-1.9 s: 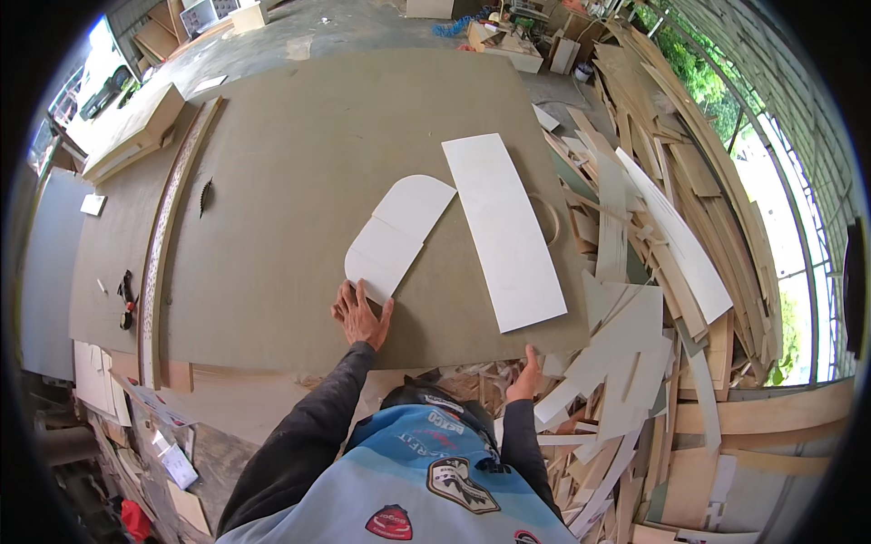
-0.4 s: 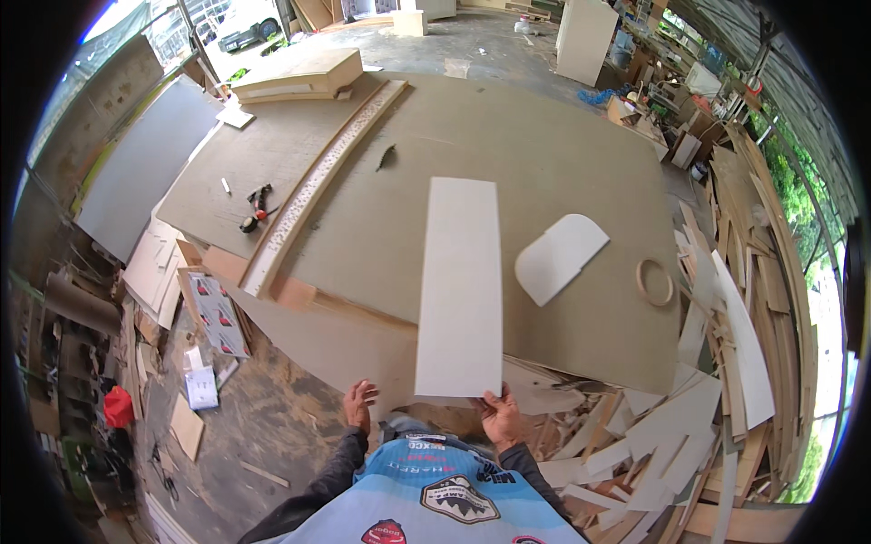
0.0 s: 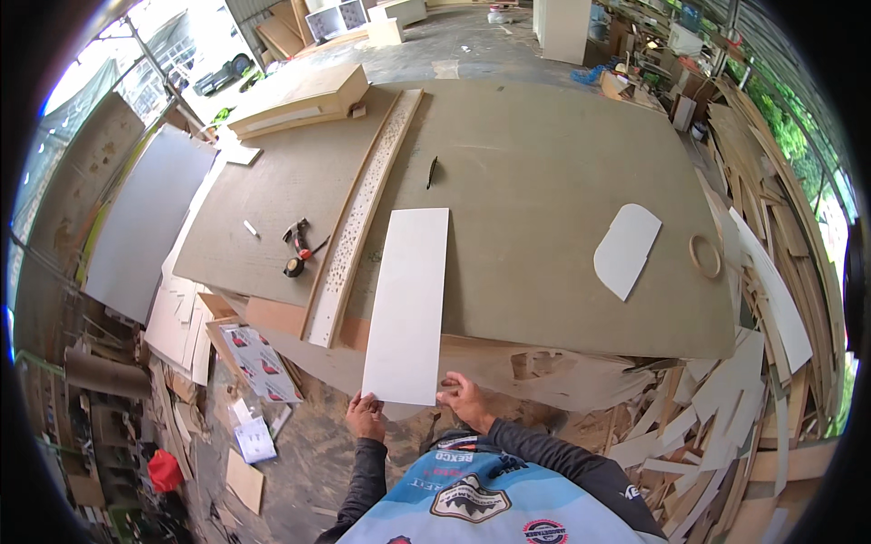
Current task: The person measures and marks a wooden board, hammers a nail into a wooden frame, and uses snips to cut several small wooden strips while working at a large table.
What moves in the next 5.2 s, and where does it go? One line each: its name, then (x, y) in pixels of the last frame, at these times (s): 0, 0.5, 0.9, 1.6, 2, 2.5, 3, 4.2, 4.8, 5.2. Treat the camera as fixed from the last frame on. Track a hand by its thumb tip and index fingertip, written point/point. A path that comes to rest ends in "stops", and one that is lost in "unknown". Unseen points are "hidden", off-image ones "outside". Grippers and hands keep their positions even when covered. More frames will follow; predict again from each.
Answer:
long white rectangular board: (410, 305) (384, 305) (385, 288) (381, 273) (376, 273) (362, 277) (365, 279) (362, 283) (380, 282) (387, 280)
left hand: (368, 395)/(362, 389) (337, 385)/(332, 382) (338, 371)/(330, 369) (362, 366)/(371, 321) (355, 371)/(365, 322) (341, 370)/(349, 322) (338, 366)/(347, 326) (340, 363)/(347, 328) (350, 376)/(361, 325) (357, 374)/(367, 322)
right hand: (437, 394)/(443, 377) (393, 360)/(403, 350) (393, 340)/(402, 332) (407, 335)/(413, 323) (581, 351)/(579, 351) (695, 360)/(693, 366) (701, 354)/(692, 358) (697, 354)/(681, 364) (557, 310)/(563, 299) (413, 365)/(409, 318)

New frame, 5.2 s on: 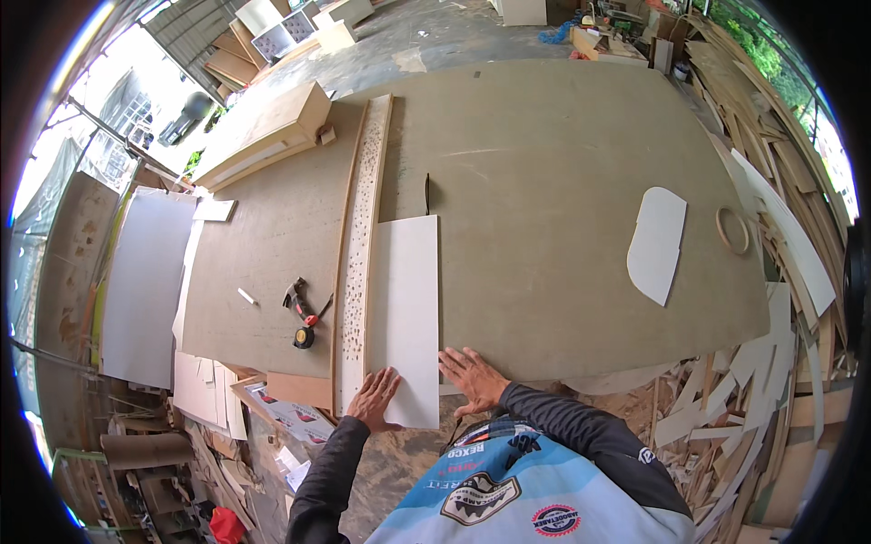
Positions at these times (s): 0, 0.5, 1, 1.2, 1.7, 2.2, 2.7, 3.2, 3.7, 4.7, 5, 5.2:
long white rectangular board: (407, 321) (408, 311) (407, 284) (406, 273) (409, 246) (409, 228) (408, 204) (408, 177) (408, 154) (460, 123) (499, 161) (508, 204)
narrow white strip: hidden hidden hidden hidden hidden hidden (432, 159) (433, 165) (432, 143) (508, 123) stops
left hand: (401, 429)/(397, 375) (402, 418)/(397, 364) (402, 390)/(395, 334) (402, 377)/(394, 321) (400, 347)/(395, 292) (394, 327)/(395, 276) (394, 294)/(395, 245) (393, 258)/(396, 213) (394, 225)/(397, 183) (487, 188)/(503, 162) (522, 253)/(547, 227) (523, 324)/(551, 300)

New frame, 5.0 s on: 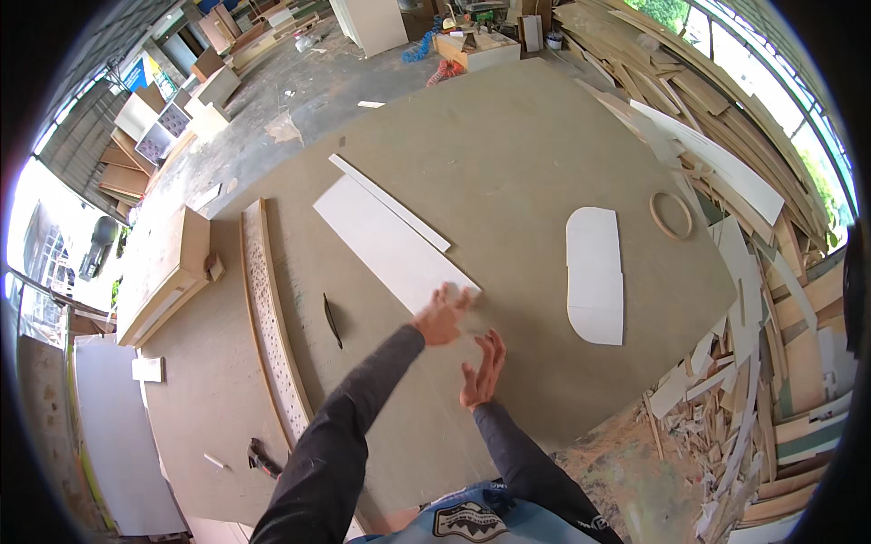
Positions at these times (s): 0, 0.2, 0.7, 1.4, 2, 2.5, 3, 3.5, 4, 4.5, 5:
long white rectangular board: (391, 246) (417, 292) (438, 344) (450, 339) (547, 353) (549, 350) (545, 352) (508, 347) (529, 391) (541, 396) (545, 388)
narrow white strip: (391, 201) (391, 201) (379, 197) (542, 278) (580, 309) (580, 309) (560, 296) (512, 295) (680, 270) (690, 306) (691, 310)
left hand: (451, 336)/(467, 298) (479, 407)/(498, 374) (504, 437)/(486, 403) (520, 410)/(483, 384) (595, 421)/(588, 394) (592, 415)/(582, 386) (584, 414)/(571, 387) (488, 357)/(488, 368) (500, 392)/(476, 415) (518, 391)/(490, 412) (520, 384)/(491, 406)
right hand: (468, 363)/(479, 339) (507, 328)/(502, 325) (432, 249)/(441, 242) (566, 371)/(578, 366) (700, 314)/(704, 319) (693, 310)/(689, 313) (617, 349)/(625, 335) (575, 366)/(581, 357) (671, 352)/(668, 352) (670, 380)/(666, 382) (669, 380)/(665, 385)

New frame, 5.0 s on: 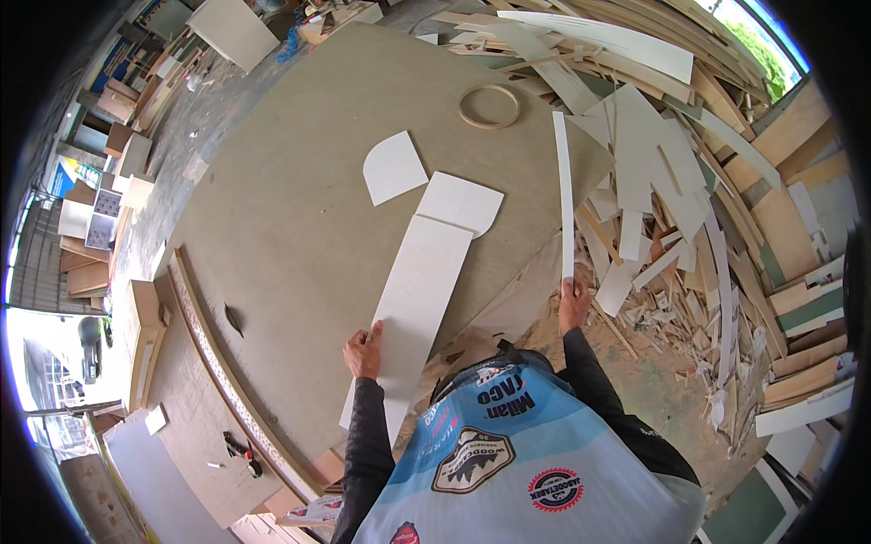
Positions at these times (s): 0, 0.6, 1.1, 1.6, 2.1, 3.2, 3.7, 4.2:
narrow white strip: (566, 196) (559, 191) (544, 189) (512, 169) (498, 169) (508, 171) stops
right hand: (566, 279)/(564, 285) (564, 276)/(562, 277) (562, 276)/(562, 275) (495, 217)/(503, 215) (491, 214)/(497, 222) (489, 219)/(496, 221) (495, 220)/(499, 221) (496, 215)/(501, 219)

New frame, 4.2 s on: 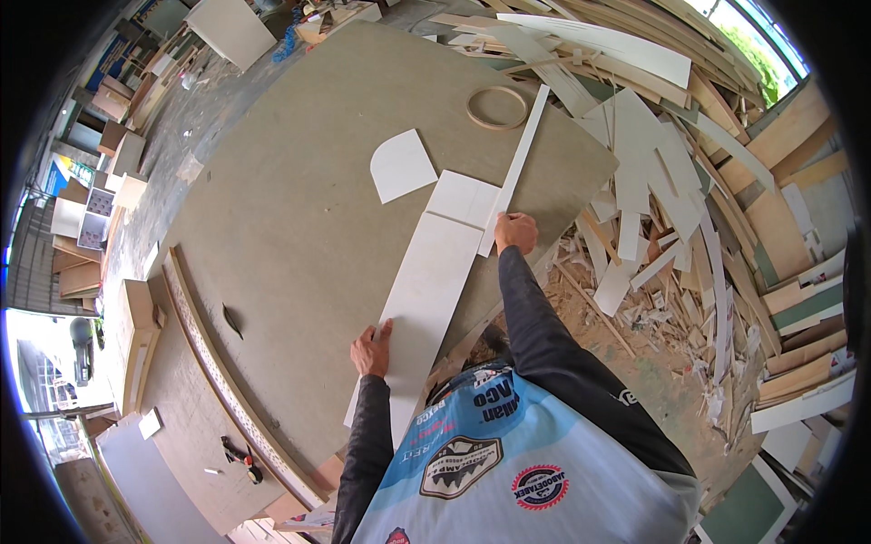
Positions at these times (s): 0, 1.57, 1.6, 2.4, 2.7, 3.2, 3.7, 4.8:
long white rectangular board: (419, 318) (423, 313) (423, 313) (420, 313) (421, 313) (420, 313) (422, 313) (317, 368)
narrow white strip: (516, 169) (519, 160) (519, 160) (518, 159) (520, 158) (520, 158) (521, 160) (542, 155)
left hand: (391, 322)/(377, 338) (394, 319)/(380, 331) (394, 319)/(379, 331) (392, 320)/(377, 332) (393, 319)/(379, 333) (393, 319)/(378, 333) (392, 319)/(378, 333) (309, 395)/(325, 412)
right hand: (502, 215)/(507, 219) (497, 216)/(505, 218) (496, 217)/(504, 218) (498, 218)/(503, 222) (500, 217)/(504, 223) (494, 214)/(508, 221) (493, 213)/(507, 218) (584, 206)/(576, 208)

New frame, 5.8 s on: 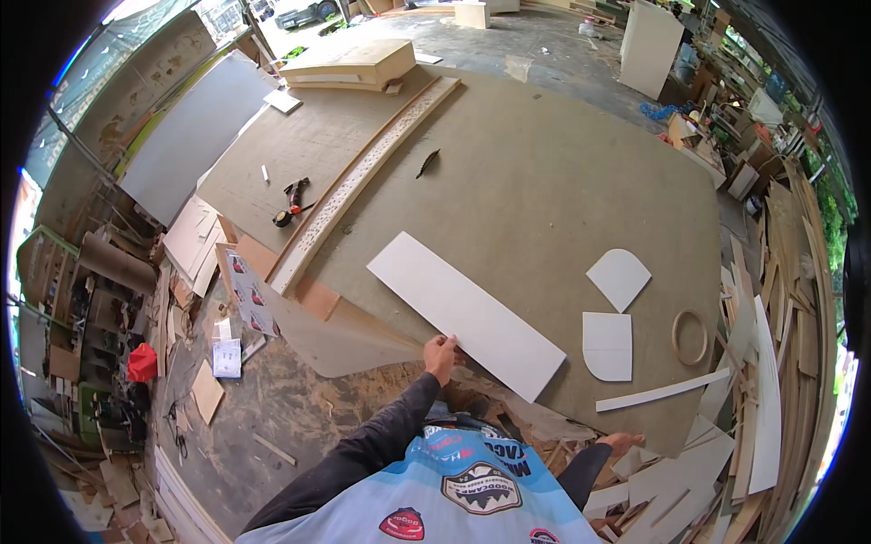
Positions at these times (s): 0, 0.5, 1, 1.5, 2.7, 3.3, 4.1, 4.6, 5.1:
long wooden saw fence with nail holes: (350, 177) (350, 177) (350, 177) (350, 177) (352, 172) (295, 165) (321, 158) (344, 177) (342, 175)
red and black claw hammer: (295, 194) (295, 194) (295, 194) (295, 194) (295, 194) (295, 194) (306, 186) (329, 274) (337, 273)
left hand: (446, 332)/(450, 343) (397, 331)/(400, 337) (361, 269)/(351, 249) (332, 317)/(321, 294) (325, 279)/(311, 245) (308, 232)/(309, 230) (294, 186)/(305, 187) (314, 231)/(324, 238) (309, 228)/(321, 234)
right hand: (637, 431)/(634, 440) (642, 437)/(622, 445) (634, 436)/(610, 445) (554, 450)/(554, 455) (337, 320)/(351, 325) (265, 267)/(276, 279) (292, 194)/(291, 199) (323, 265)/(320, 274) (324, 258)/(326, 269)

